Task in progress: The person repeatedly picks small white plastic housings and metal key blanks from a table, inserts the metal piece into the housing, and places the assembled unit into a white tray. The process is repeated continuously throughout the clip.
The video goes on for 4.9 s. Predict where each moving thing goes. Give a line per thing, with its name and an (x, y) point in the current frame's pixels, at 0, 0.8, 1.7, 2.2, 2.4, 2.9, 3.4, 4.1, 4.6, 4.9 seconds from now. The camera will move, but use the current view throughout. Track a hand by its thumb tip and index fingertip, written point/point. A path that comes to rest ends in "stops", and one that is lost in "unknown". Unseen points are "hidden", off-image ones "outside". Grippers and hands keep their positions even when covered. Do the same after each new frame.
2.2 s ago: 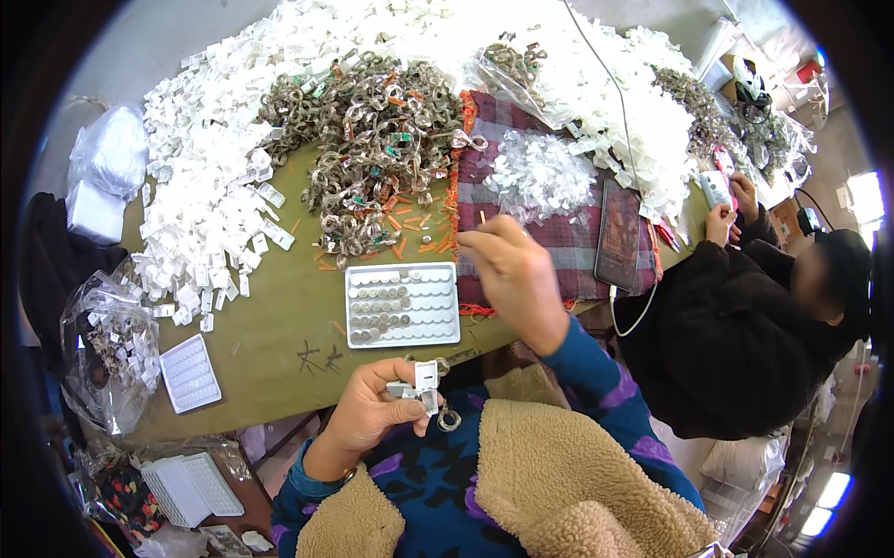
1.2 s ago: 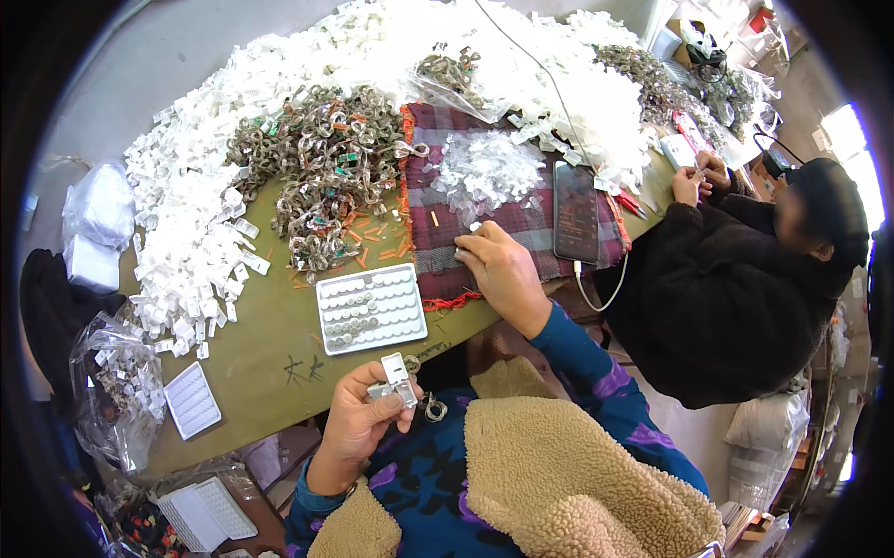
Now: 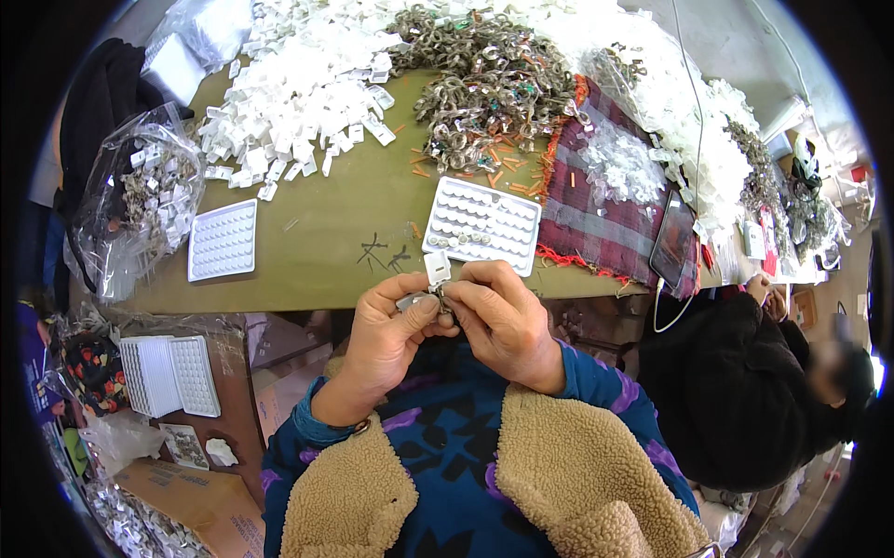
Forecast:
white hinged plastic housing: (439, 276) (435, 269) (413, 259) (418, 271) (418, 284) (407, 292) (414, 313) (496, 319) (503, 314) (492, 307)
coiled wire light string: hidden hidden (455, 301) (453, 328) (452, 339) (454, 337) (438, 357) (506, 348) (509, 341) (502, 336)
closed white plastic housing: (409, 301) (409, 300) (395, 279) (396, 301) (393, 305) (382, 313) hidden hidden (481, 325) (466, 326)
left hand: (423, 298)/(438, 278) (428, 290)/(436, 280) (407, 270)/(422, 257) (413, 289)/(427, 284) (414, 300)/(426, 296) (414, 311)/(417, 302) (387, 302)/(426, 301) (490, 305)/(491, 305) (499, 303)/(502, 303) (480, 297)/(496, 291)
right hand: (456, 307)/(451, 284) (453, 306)/(444, 283) (513, 216)/(511, 200) (435, 292)/(435, 280) (434, 305)/(428, 291) (437, 286)/(429, 263) (423, 342)/(415, 304) (635, 290)/(660, 256) (596, 229)/(600, 221) (599, 216)/(599, 215)

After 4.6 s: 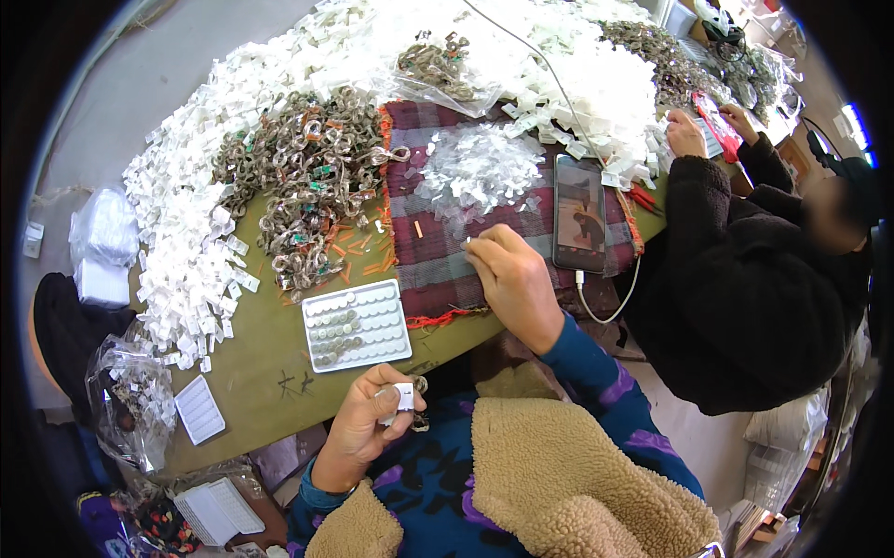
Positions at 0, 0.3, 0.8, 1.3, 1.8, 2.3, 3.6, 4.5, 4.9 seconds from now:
white hinged plastic housing: (404, 398) (390, 397) (333, 421) (333, 415) (327, 395) (207, 417) hidden hidden hidden
coiled wire light string: (419, 420) (410, 418) (353, 435) (351, 424) (348, 414) hidden hidden hidden hidden
closed white plastic housing: (386, 417) (374, 423) (333, 444) (335, 440) (329, 424) (211, 433) hidden hidden hidden
white hinged plastic housing: (246, 280) (246, 280) (246, 280) (246, 280) (246, 280) (244, 245) (319, 411) (273, 434) (280, 460)
coiled wire light string: hidden hidden hidden hidden hidden hidden (350, 242) (312, 417) (321, 415)
small clear plastic tab: (468, 243) (465, 237) (335, 413) (334, 410) hidden hidden hidden hidden hidden
left hand: (392, 392)/(403, 386) (373, 395)/(391, 379) (317, 423)/(331, 403) (322, 416)/(330, 397) (309, 396)/(320, 382) (221, 427)/(198, 401) (320, 419)/(334, 403) (275, 439)/(288, 415) (282, 468)/(297, 445)
right hand: (474, 260)/(472, 251) (476, 241)/(474, 240) (341, 411)/(335, 406) (345, 413)/(336, 408) (319, 383)/(309, 375) (269, 264)/(264, 264) (355, 250)/(355, 241) (327, 416)/(326, 409) (323, 399)/(322, 400)

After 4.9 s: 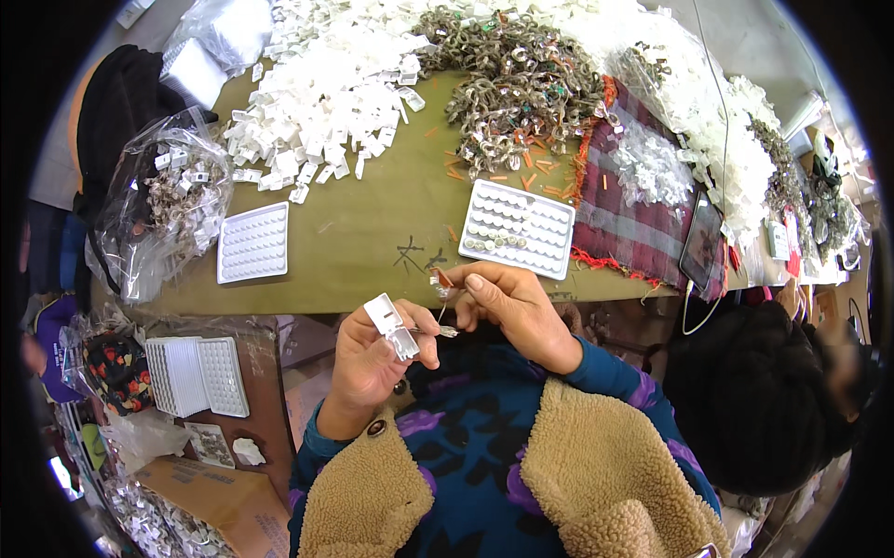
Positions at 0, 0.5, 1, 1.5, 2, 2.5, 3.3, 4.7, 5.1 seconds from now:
white hinged plastic housing: (393, 328) (410, 315) (397, 312) (400, 310) (392, 319) (416, 352) (411, 336) (540, 301) (544, 289)
coiled wire light string: (444, 300) (459, 294) (422, 327) (420, 325) (436, 325) (445, 342) (449, 335) (549, 325) (553, 307)
left hand: (380, 340)/(410, 320) (405, 324)/(426, 308) (407, 329)/(404, 305) (399, 326)/(409, 304) (414, 330)/(402, 309) (444, 348)/(418, 332) (436, 343)/(417, 330) (524, 302)/(531, 304) (525, 287)/(532, 287)
right hand: (466, 282)/(448, 286) (468, 283)/(459, 276) (434, 339)/(431, 323) (433, 342)/(426, 319) (450, 331)/(443, 315) (459, 352)/(461, 339) (461, 343)/(464, 330) (689, 281)/(710, 257) (621, 287)/(631, 267)

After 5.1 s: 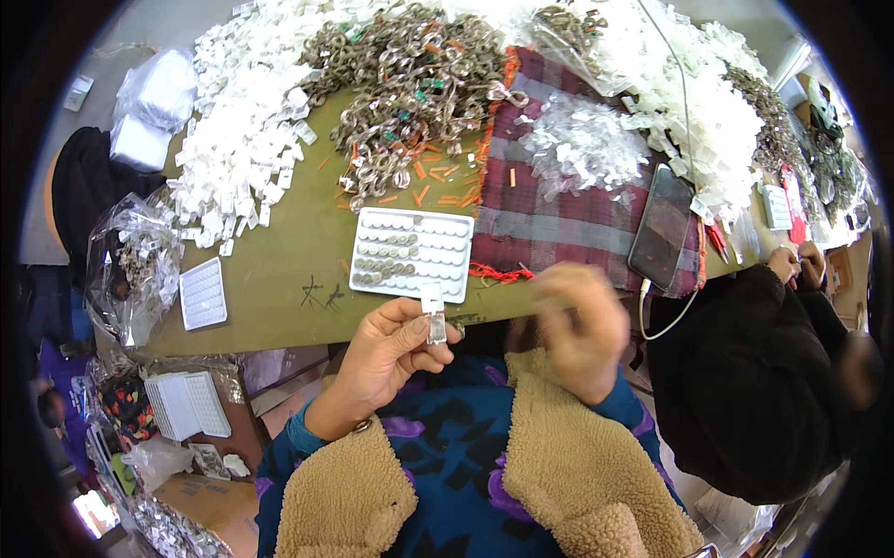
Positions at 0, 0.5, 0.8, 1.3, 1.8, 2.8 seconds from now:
white hinged plastic housing: (434, 318) (408, 323) (378, 319) (373, 314) (364, 299) (356, 318)
coiled wire light string: (457, 332) (418, 331) (395, 331) (389, 331) (385, 323) (367, 346)
left hand: (420, 316)/(434, 311) (408, 344)/(412, 333) (371, 332)/(376, 322) (362, 330)/(370, 314) (353, 314)/(361, 301) (343, 337)/(359, 324)
right hand: (534, 305)/(543, 281) (415, 341)/(415, 330) (447, 243)/(433, 225) (435, 230)/(424, 217) (443, 234)/(428, 224) (357, 339)/(338, 329)

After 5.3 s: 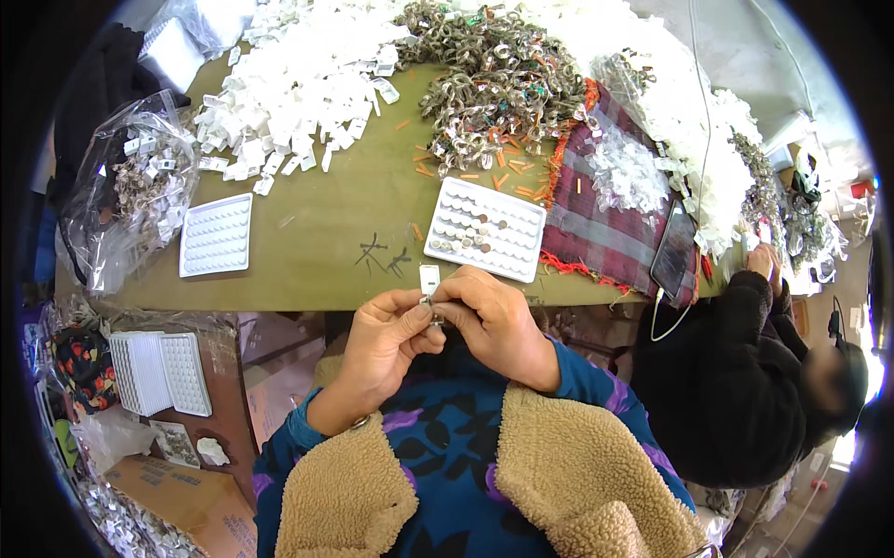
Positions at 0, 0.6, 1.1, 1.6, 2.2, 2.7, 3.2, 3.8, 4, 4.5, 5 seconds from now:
white hinged plastic housing: (430, 287) (416, 310) (411, 314) (436, 307) (445, 303) (443, 305) (445, 306) (443, 316) (435, 324) (436, 321) (442, 318)
coiled wire light string: (437, 321) hidden hidden (458, 315) hidden hidden hidden hidden hidden hidden hidden
small clear plastic tab: hidden hidden hidden hidden hidden hidden (582, 173) (459, 303) (449, 309) (450, 311) (455, 313)
left hand: (419, 305)/(430, 296) (417, 328)/(422, 321) (390, 303)/(411, 300) (425, 294)/(433, 298) (435, 293)/(437, 296) (431, 294)/(438, 294) (432, 295)/(441, 295) (422, 312)/(438, 295) (415, 315)/(434, 301) (423, 309)/(439, 306) (424, 305)/(443, 300)
right hand: (442, 310)/(441, 296) (417, 304)/(416, 299) (425, 337)/(430, 318) (600, 240)/(604, 224) (599, 226)/(600, 218) (583, 187)/(582, 182) (584, 180)/(587, 182) (466, 311)/(469, 300) (453, 316)/(456, 303) (452, 316)/(457, 306) (460, 318)/(466, 309)

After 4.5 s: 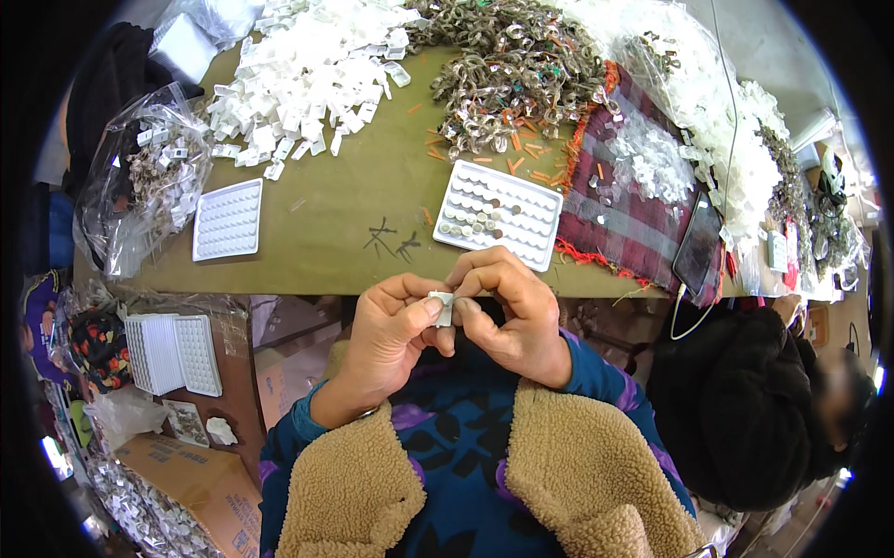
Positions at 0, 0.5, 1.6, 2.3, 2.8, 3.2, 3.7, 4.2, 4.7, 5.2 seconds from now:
white hinged plastic housing: (441, 308) (448, 306) (564, 204) (570, 248) (490, 282) (435, 299) (397, 255) (384, 267) (376, 263) (368, 259)
wire coil with green circuit board: hidden hidden hidden hidden hidden hidden hidden (443, 79) (443, 73) (403, 246)
small clear plastic tab: (455, 299) (461, 301) (594, 196) (579, 238) (505, 269) hidden hidden hidden hidden hidden
left hand: (429, 295)/(446, 293) (430, 292)/(450, 287) (548, 183)/(562, 196) (560, 226)/(565, 233) (472, 263)/(493, 266) (421, 287)/(437, 281) (385, 251)/(409, 244) (382, 239)/(395, 241) (360, 218)/(373, 207) (382, 245)/(401, 215)
right hand: (458, 304)/(463, 294) (466, 306)/(472, 298) (608, 204)/(610, 198) (583, 242)/(589, 236) (509, 277)/(513, 271) (451, 300)/(455, 287) (456, 160)/(464, 153) (460, 75)/(466, 66) (454, 66)/(462, 62) (405, 242)/(409, 220)

